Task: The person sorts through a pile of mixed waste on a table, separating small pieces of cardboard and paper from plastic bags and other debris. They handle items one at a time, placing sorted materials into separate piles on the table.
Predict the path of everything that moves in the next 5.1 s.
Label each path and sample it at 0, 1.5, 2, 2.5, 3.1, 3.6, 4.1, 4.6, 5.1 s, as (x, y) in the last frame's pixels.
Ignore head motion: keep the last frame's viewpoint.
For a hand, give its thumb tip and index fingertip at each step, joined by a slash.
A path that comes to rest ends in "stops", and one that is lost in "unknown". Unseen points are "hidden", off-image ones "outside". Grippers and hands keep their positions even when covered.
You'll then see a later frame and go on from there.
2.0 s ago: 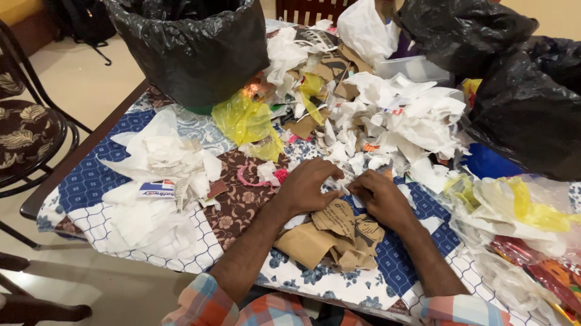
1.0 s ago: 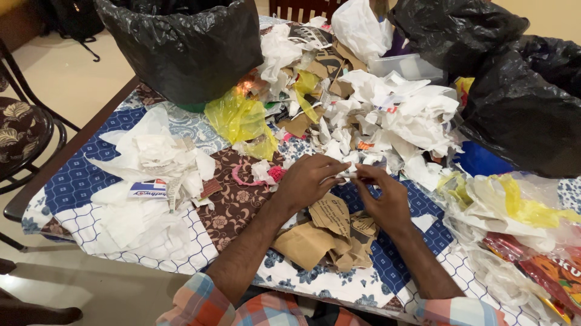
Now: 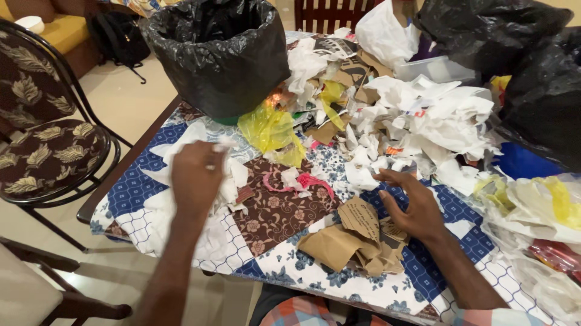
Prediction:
small clear plastic scrap: hidden (329, 151) (368, 179) (394, 178) outside outside hidden hidden hidden
left hand: (224, 152)/(217, 152) (325, 158)/(325, 151) (363, 187)/(360, 177) (356, 177)/(351, 168) (356, 175)/(353, 171) (354, 175)/(351, 170) (352, 175)/(347, 172) stops
right hand: (382, 195)/(383, 170) (383, 193)/(383, 173) (374, 197)/(375, 174) (394, 185)/(397, 177) outside outside (432, 169)/(430, 162) (413, 176)/(417, 168) (428, 167)/(426, 154)

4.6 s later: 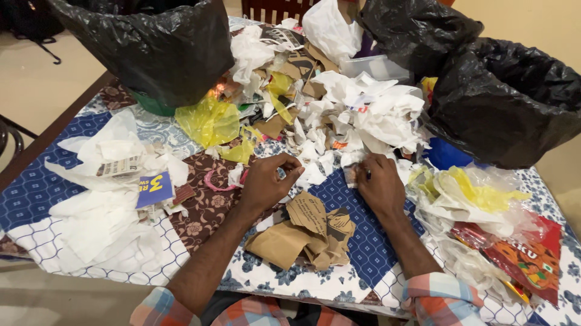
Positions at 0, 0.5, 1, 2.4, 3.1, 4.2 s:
crumpled clear plastic piece: hidden hidden (316, 163) (314, 182) (452, 182) hidden
left hand: (301, 170)/(297, 166) (301, 171)/(298, 164) (308, 177)/(307, 145) (307, 180)/(311, 173) (321, 198)/(324, 191) (303, 170)/(303, 164)
right hand: (360, 170)/(363, 162) (374, 161)/(372, 149) (339, 188)/(325, 174) (323, 188)/(321, 182) (462, 190)/(456, 178) (327, 180)/(324, 162)

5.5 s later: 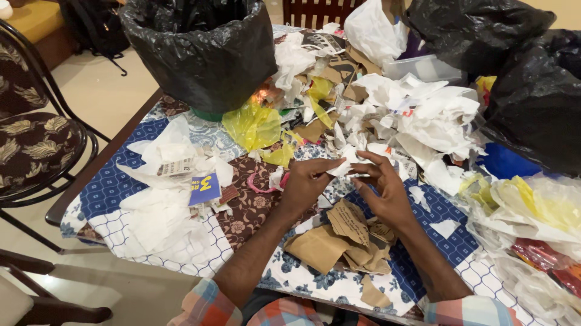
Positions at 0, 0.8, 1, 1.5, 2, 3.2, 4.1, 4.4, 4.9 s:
pink plastic strip: (271, 184) (271, 184) (271, 184) (297, 180) (325, 163) (362, 173) (391, 156) (428, 148) (503, 168)
white paper scrap: (346, 164) (179, 156) hidden hidden hidden hidden hidden hidden hidden
left hand: (329, 175)/(341, 158) (186, 167)/(194, 156) (193, 168)/(195, 153) (300, 186)/(297, 171) (315, 161)/(315, 157) (342, 176)/(340, 167) (327, 180)/(321, 180) (322, 176)/(319, 175) (316, 173)/(314, 172)
right hand: (357, 185)/(361, 157) (357, 183)/(354, 168) (357, 182)/(354, 168) (363, 182)/(359, 167) (364, 181)/(361, 164) (370, 177)/(371, 170) (410, 159)/(408, 153) (444, 156)/(446, 148) (530, 180)/(539, 174)

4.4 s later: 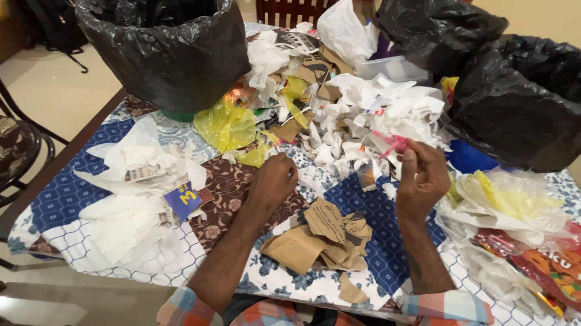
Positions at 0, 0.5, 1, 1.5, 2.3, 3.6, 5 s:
pink plastic strip: (393, 143) (460, 160) (531, 174) (508, 184) stops
crumpled white tissue scrap: hidden hidden hidden (339, 157) (328, 159) (319, 167) (133, 175)
left hand: (294, 173)/(291, 173) (288, 171)/(285, 170) (288, 170)/(285, 171) (294, 181)/(304, 173) (297, 170)/(297, 162) (310, 171)/(316, 157) (145, 169)/(136, 164)
right hand: (408, 150)/(410, 143) (483, 170)/(490, 165) (521, 201)/(518, 187) (359, 176)/(363, 157) (349, 169)/(346, 156) (335, 183)/(335, 156) (340, 178)/(335, 161)

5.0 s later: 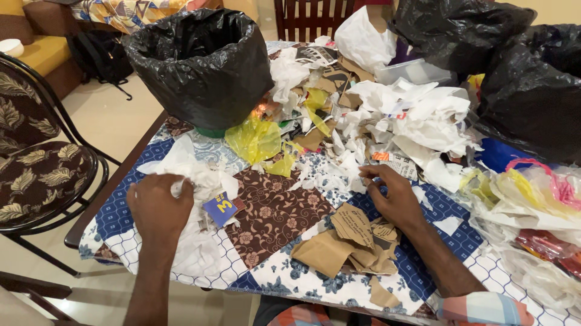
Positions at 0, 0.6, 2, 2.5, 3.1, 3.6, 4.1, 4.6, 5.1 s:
small yellow plastic scrap: (281, 165) (289, 161) (362, 188) (423, 168) outside outside outside stops
left hand: (188, 182)/(180, 177) (289, 178)/(284, 166) (347, 179)/(344, 173) (339, 181)/(336, 172) (337, 194)/(333, 188) (337, 189)/(332, 185) (334, 187)/(330, 180) (338, 198)/(333, 185) (335, 193)/(332, 186)
right hand: (368, 185)/(361, 168) (370, 185)/(365, 171) (365, 190)/(364, 178) (440, 173)/(443, 159) outside outside (363, 181)/(364, 162) (365, 176)/(365, 170) (365, 182)/(369, 169)

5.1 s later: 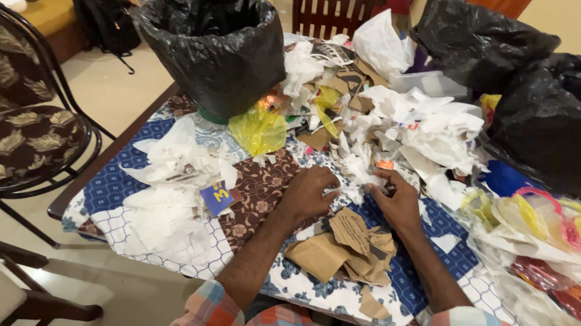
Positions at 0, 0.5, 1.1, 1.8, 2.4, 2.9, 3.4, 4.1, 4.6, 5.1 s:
white paper strip: (365, 177) (363, 174) (357, 178) (278, 159) (185, 179) hidden hidden hidden hidden hidden
thin translucent white scrap: hidden hidden hidden (306, 182) (306, 182) (307, 183) (347, 191) (355, 182) (372, 172) (361, 179)
left hand: (337, 194)/(335, 187) (343, 196)/(339, 179) (351, 183)/(353, 177) (257, 163)/(265, 152) (194, 174)/(189, 175) (308, 187)/(309, 172) (341, 198)/(339, 193) (342, 187)/(339, 184) (343, 180)/(341, 172) (358, 184)/(356, 177)
right hand: (368, 187)/(374, 175) (372, 183)/(374, 177) (361, 192)/(365, 169) (369, 184)/(378, 161) (372, 183)/(374, 167) (371, 184)/(373, 172) (349, 202)/(353, 185) (370, 184)/(370, 179) (387, 177)/(389, 173) (373, 186)/(372, 175)

